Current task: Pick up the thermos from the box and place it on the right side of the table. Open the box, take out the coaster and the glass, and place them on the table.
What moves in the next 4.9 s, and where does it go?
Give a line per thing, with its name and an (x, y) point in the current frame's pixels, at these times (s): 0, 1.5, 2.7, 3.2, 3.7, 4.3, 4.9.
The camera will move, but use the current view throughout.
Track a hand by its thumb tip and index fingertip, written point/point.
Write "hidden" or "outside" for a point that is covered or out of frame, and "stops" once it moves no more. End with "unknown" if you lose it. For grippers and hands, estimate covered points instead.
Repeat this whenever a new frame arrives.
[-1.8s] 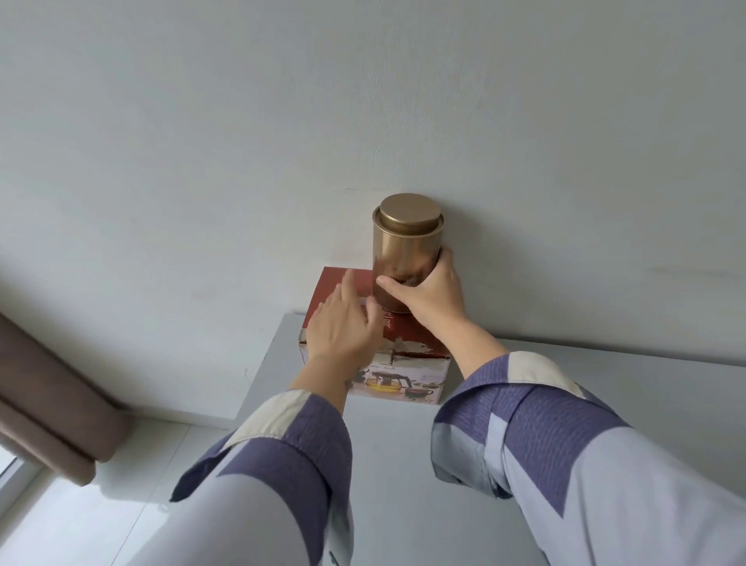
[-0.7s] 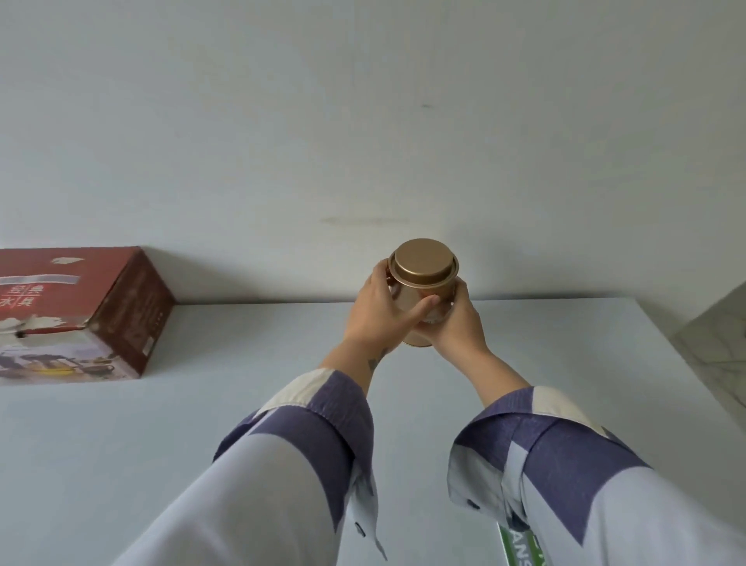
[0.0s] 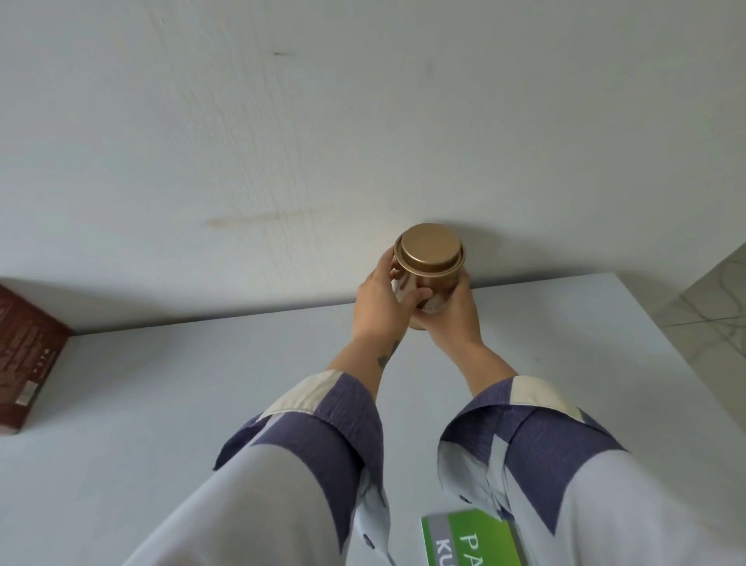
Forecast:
gold metal thermos canister: (427, 271) (450, 276) stops
red cardboard tea set box: (26, 356) outside outside outside outside outside outside
left hand: (424, 292)/(399, 246) outside outside outside outside outside outside
right hand: (394, 307)/(437, 262) outside outside outside outside outside/(21, 385) outside

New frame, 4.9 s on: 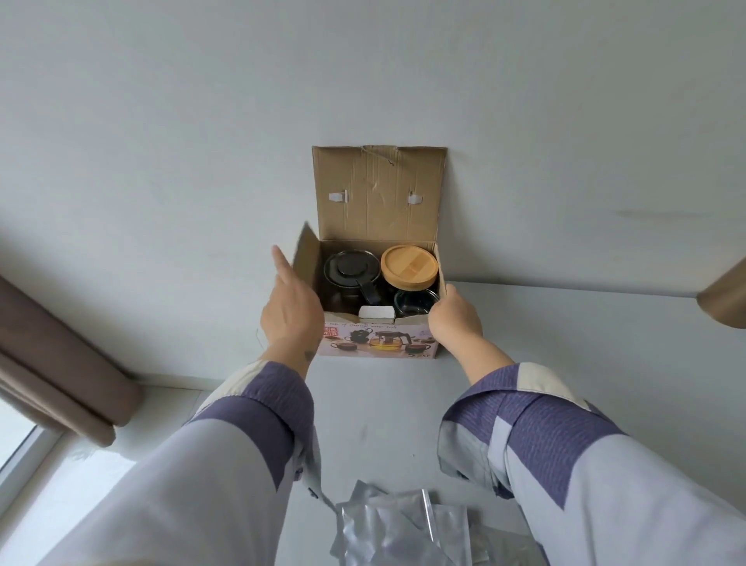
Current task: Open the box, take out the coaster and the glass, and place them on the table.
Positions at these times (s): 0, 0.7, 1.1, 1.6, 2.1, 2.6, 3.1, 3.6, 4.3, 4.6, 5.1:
round bamboo coaster: (409, 266) (403, 266) (425, 245) (619, 320) (645, 304) (643, 298) (650, 302) stops
left hand: (292, 290)/(274, 247) (313, 298)/(315, 286) (317, 294)/(307, 271) (560, 341)/(546, 311) (614, 429)/(578, 350) (615, 425)/(581, 348) (572, 371)/(560, 333) (336, 292)/(326, 268) (307, 297)/(312, 281) (308, 297)/(312, 281) (336, 279)/(327, 259)
right hand: (442, 301)/(444, 288) (382, 279)/(411, 251) (402, 258)/(432, 229) (599, 330)/(628, 308) (628, 313)/(654, 296) (624, 309)/(646, 290) (625, 325)/(635, 299) (415, 287)/(403, 281) (339, 315)/(325, 314) (342, 310)/(327, 311) (371, 267)/(366, 239)

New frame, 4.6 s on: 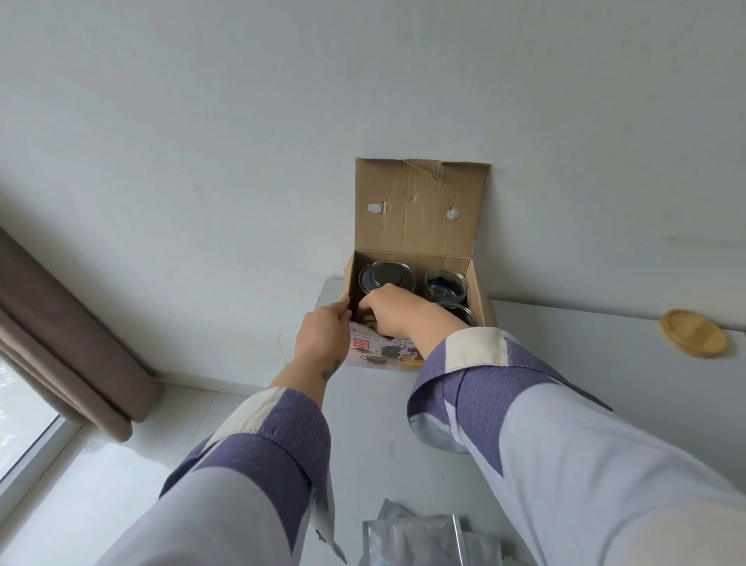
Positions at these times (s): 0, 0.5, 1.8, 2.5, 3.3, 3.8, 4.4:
round bamboo coaster: hidden (394, 289) (625, 338) (615, 320) stops
glass cup with black handle: (460, 315) (460, 315) (460, 315) (460, 315) (460, 315) (460, 315) (436, 318)
left hand: (343, 306)/(346, 290) (373, 289)/(364, 269) (580, 412)/(554, 349) (579, 411)/(557, 345) (571, 395)/(562, 367) (432, 305)/(421, 280) (417, 331)/(390, 289)
right hand: (376, 321)/(360, 321) (410, 279)/(406, 251) (607, 347)/(631, 332) (593, 333)/(619, 310) (611, 363)/(619, 332) (467, 305)/(463, 289) (433, 328)/(451, 308)

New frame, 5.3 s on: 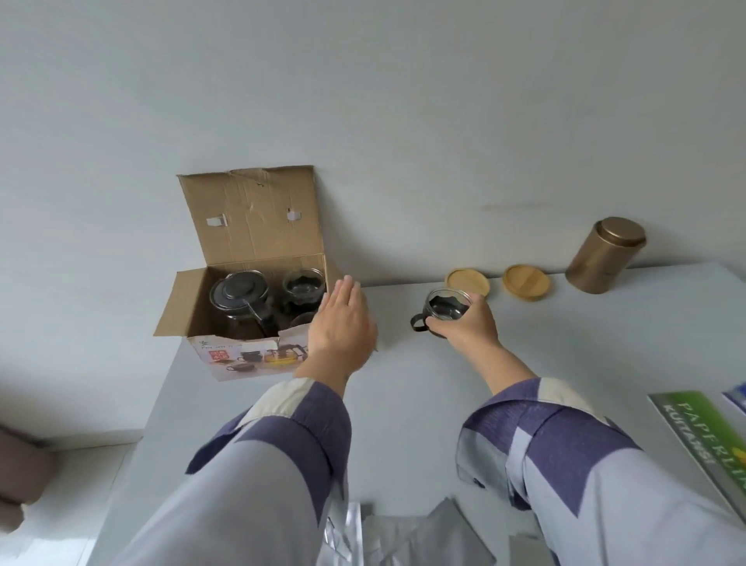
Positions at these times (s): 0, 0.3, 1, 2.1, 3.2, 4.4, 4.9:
glass cup with black handle: (445, 312) (487, 336) (499, 352) stops
glass cup with black handle: (303, 319) (303, 319) (303, 319) hidden (292, 317) (474, 369) (519, 416)
left hand: (363, 308)/(354, 274) (442, 385)/(413, 337) (440, 403)/(411, 348) (241, 323)/(217, 291) (241, 325)/(218, 292) (405, 371)/(393, 330) (463, 471)/(423, 387)
right hand: (424, 319)/(455, 297) (470, 345)/(500, 323) (475, 365)/(522, 336) (294, 313)/(303, 310) (268, 317)/(300, 297) (447, 363)/(485, 344) (490, 413)/(529, 396)

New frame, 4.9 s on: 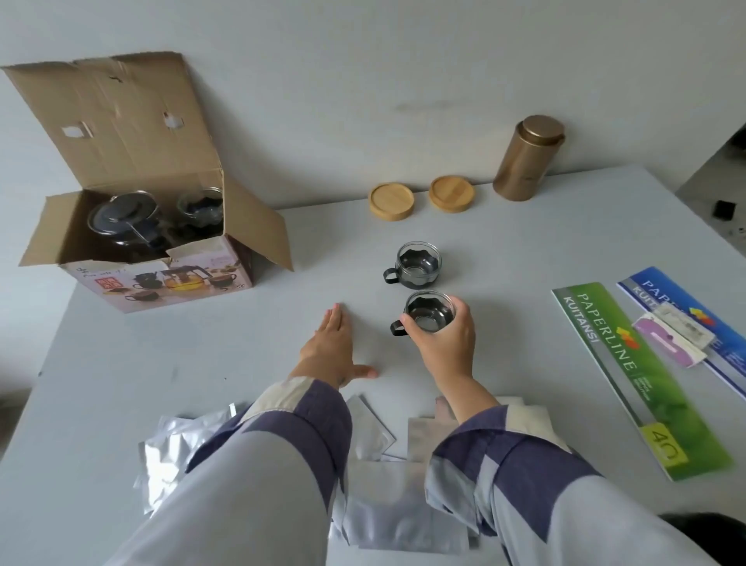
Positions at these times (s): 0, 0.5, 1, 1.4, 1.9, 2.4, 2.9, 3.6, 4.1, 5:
glass cup with black handle: (200, 207) (200, 207) (200, 207) (200, 207) (200, 207) (199, 206) (221, 169) (423, 208) (488, 250) (488, 255)
left hand: (377, 372)/(341, 301) (376, 371)/(341, 301) (376, 370)/(341, 303) (230, 255)/(237, 230) (148, 233)/(116, 206) (147, 231)/(114, 203) (149, 234)/(119, 206) (362, 275)/(340, 233) (393, 319)/(368, 266) (371, 299)/(364, 268)
right hand: (401, 316)/(442, 299) (403, 325)/(450, 306) (396, 331)/(462, 280) (308, 248)/(314, 220) (193, 228)/(204, 184) (188, 227)/(206, 181) (191, 182)/(233, 143) (400, 224)/(430, 189) (469, 262)/(499, 238) (490, 263)/(503, 221)

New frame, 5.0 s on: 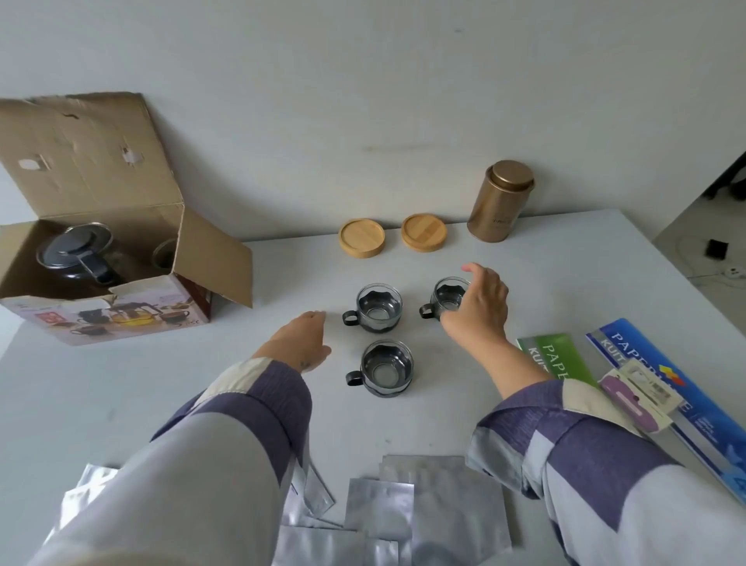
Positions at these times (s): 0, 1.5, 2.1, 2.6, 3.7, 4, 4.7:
glass cup with black handle: (166, 256) (163, 260) (149, 222) (217, 241) (469, 363) (468, 365) hidden
left hand: (327, 344)/(325, 309) (63, 277)/(52, 237) (63, 280)/(54, 239) (110, 267)/(108, 230) (334, 415)/(315, 359) (334, 414)/(316, 359) (312, 399)/(305, 360)
right hand: (450, 312)/(465, 270) (174, 264)/(165, 227) (118, 245)/(162, 200) (187, 258)/(230, 219) (444, 376)/(490, 347) (442, 381)/(490, 349) (432, 371)/(446, 314)

